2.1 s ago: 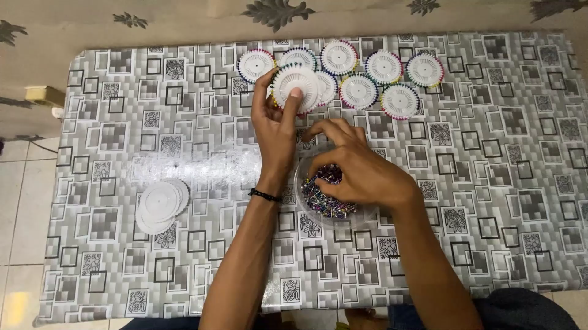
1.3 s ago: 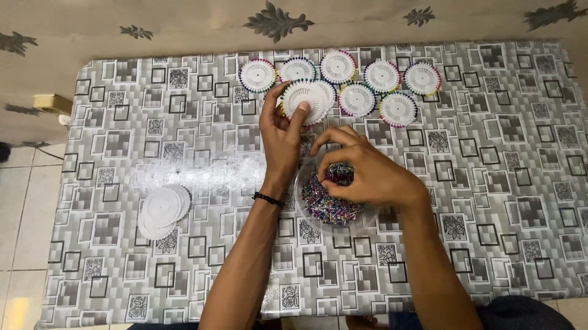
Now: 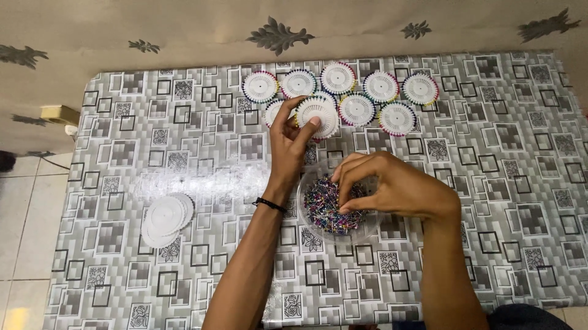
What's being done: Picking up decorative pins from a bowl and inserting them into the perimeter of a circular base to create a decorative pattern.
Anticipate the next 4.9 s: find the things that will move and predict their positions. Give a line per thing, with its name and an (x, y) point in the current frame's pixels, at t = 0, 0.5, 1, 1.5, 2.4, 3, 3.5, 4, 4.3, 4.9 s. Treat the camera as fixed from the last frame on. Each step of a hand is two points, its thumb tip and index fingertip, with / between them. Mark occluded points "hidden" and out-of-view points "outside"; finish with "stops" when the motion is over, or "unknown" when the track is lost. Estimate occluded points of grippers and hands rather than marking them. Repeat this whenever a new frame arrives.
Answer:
white pin wheel with colored pins: (317, 117) (331, 131) (339, 138) (339, 136) (327, 122) (322, 119) stops
left hand: (314, 120)/(306, 99) (330, 133)/(326, 109) (341, 142)/(338, 115) (340, 138)/(338, 114) (326, 125)/(319, 101) (321, 120)/(313, 97) stops
right hand: (342, 214)/(339, 209) (352, 119)/(362, 114) (361, 112)/(369, 109) (356, 115)/(364, 112) (364, 122)/(356, 103) (346, 203)/(336, 197) (342, 207)/(333, 195) (334, 206)/(323, 193) stops

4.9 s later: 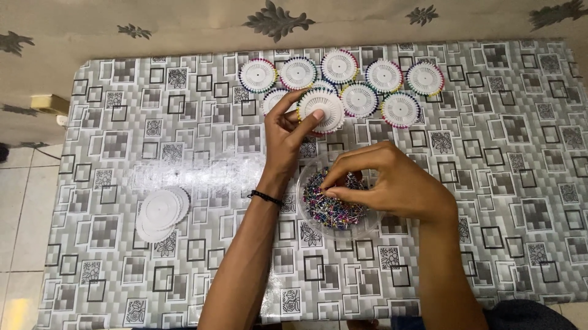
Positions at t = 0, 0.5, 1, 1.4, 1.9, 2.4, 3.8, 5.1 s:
white pin wheel with colored pins: (321, 111) (321, 111) (332, 122) (337, 130) stops
left hand: (321, 112)/(312, 88) (320, 112)/(312, 88) (332, 125)/(328, 97) (342, 137)/(339, 108) stops
right hand: (335, 199)/(324, 190) (331, 209)/(315, 191) (363, 116)/(371, 109) (364, 112)/(371, 107) (369, 105)/(375, 101) (366, 109)/(373, 103) (374, 108)/(377, 103) (365, 110)/(366, 107)

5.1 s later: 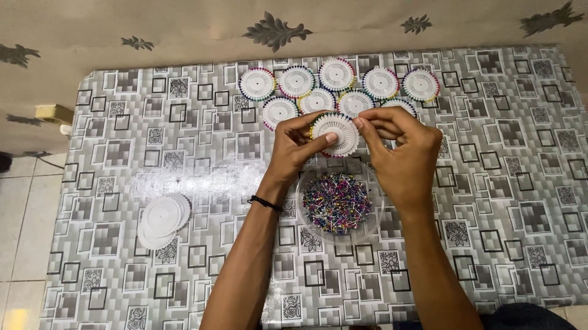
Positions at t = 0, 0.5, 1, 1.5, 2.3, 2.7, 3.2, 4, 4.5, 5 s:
white pin wheel with colored pins: (334, 135) (333, 134) (327, 126) (321, 117) (325, 124) stops
left hand: (339, 139)/(335, 112) (337, 135)/(332, 108) (328, 126)/(322, 102) (323, 117)/(311, 84) (327, 122)/(315, 92) (327, 122)/(317, 91) (324, 121)/(315, 91) (328, 128)/(315, 92) (325, 123)/(314, 93) (327, 124)/(315, 93)
right hand: (360, 118)/(361, 115) (361, 126)/(350, 121) (378, 124)/(365, 113) (335, 203)/(325, 191) (341, 209)/(331, 188) (340, 192)/(333, 182) (336, 191)/(328, 181) (339, 209)/(326, 193) (340, 193)/(331, 183) (331, 199)/(321, 189)

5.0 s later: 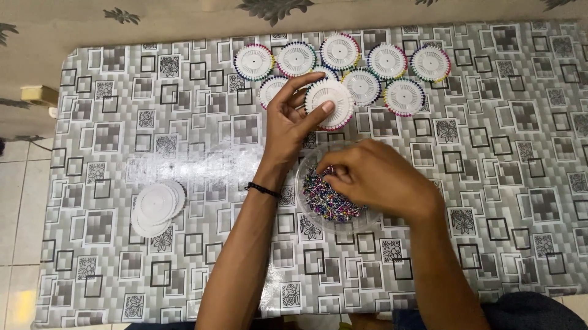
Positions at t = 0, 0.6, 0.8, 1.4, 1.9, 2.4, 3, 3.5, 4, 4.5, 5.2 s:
white pin wheel with colored pins: (329, 105) (330, 105) (330, 105) (330, 104) (328, 104) (319, 96) (313, 96) (317, 95) (318, 98) stops
clear plastic bowl of colorful pins: (337, 188) (337, 188) (337, 188) (338, 187) (350, 182) (339, 178) stops
left hand: (329, 104)/(316, 70) (328, 105)/(316, 70) (331, 105)/(318, 71) (326, 103)/(314, 69) (328, 104)/(316, 71) (322, 97)/(306, 71) (314, 97)/(300, 71) (320, 98)/(306, 70) stops
right hand: (333, 186)/(322, 175) (336, 193)/(326, 164) (341, 205)/(329, 168) (325, 210)/(316, 177) (354, 189)/(342, 176) (367, 156)/(356, 131) (361, 179)/(348, 156) (355, 182)/(344, 164) (353, 173)/(345, 160) (346, 172)/(339, 159) (359, 189)/(350, 171)

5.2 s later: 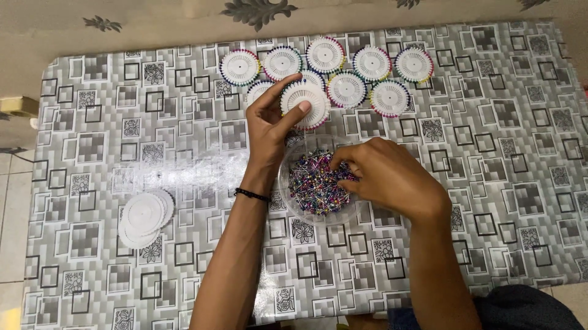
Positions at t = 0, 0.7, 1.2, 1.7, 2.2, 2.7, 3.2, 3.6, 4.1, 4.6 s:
white pin wheel with colored pins: (305, 105) (307, 106) (308, 107) (309, 108) (317, 115) (327, 127) (304, 107) stops
left hand: (308, 104)/(296, 73) (311, 106)/(300, 73) (314, 108)/(304, 75) (314, 109)/(303, 76) (321, 117)/(315, 89) (334, 131)/(336, 101) (309, 108)/(305, 91) stops
right hand: (349, 191)/(340, 173) (352, 168)/(338, 158) (344, 167)/(332, 156) (346, 173)/(334, 163) (348, 118)/(351, 107) (350, 101)/(358, 94) (344, 156)/(338, 144) (335, 166)/(326, 156) (344, 194)/(331, 170) (343, 197)/(340, 186)

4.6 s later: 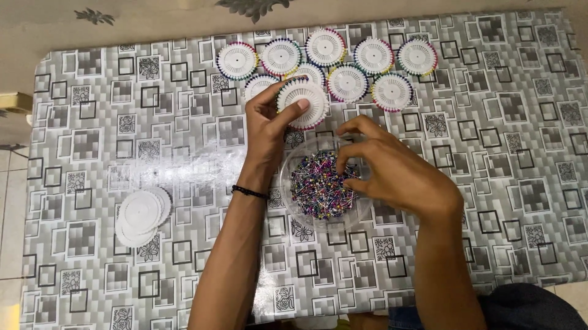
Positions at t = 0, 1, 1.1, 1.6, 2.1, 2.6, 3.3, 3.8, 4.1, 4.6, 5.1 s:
white pin wheel with colored pins: (302, 104) (302, 103) (302, 104) (304, 106) (314, 122) (319, 131) (320, 132) (323, 132) stops
left hand: (306, 103)/(300, 82) (307, 104)/(301, 84) (306, 103)/(301, 83) (309, 107)/(306, 83) (320, 126)/(329, 103) (325, 133)/(330, 114) (326, 133)/(331, 117) (329, 134)/(332, 117) (330, 133)/(334, 117) stops
right hand: (343, 194)/(339, 182) (332, 189)/(328, 182) (332, 190)/(330, 183) (335, 187)/(331, 174) (350, 153)/(353, 147) (341, 113)/(351, 104) (346, 111)/(357, 104) (342, 114)/(351, 107) (342, 114)/(347, 109) (344, 117)/(348, 111) (344, 117)/(346, 114)

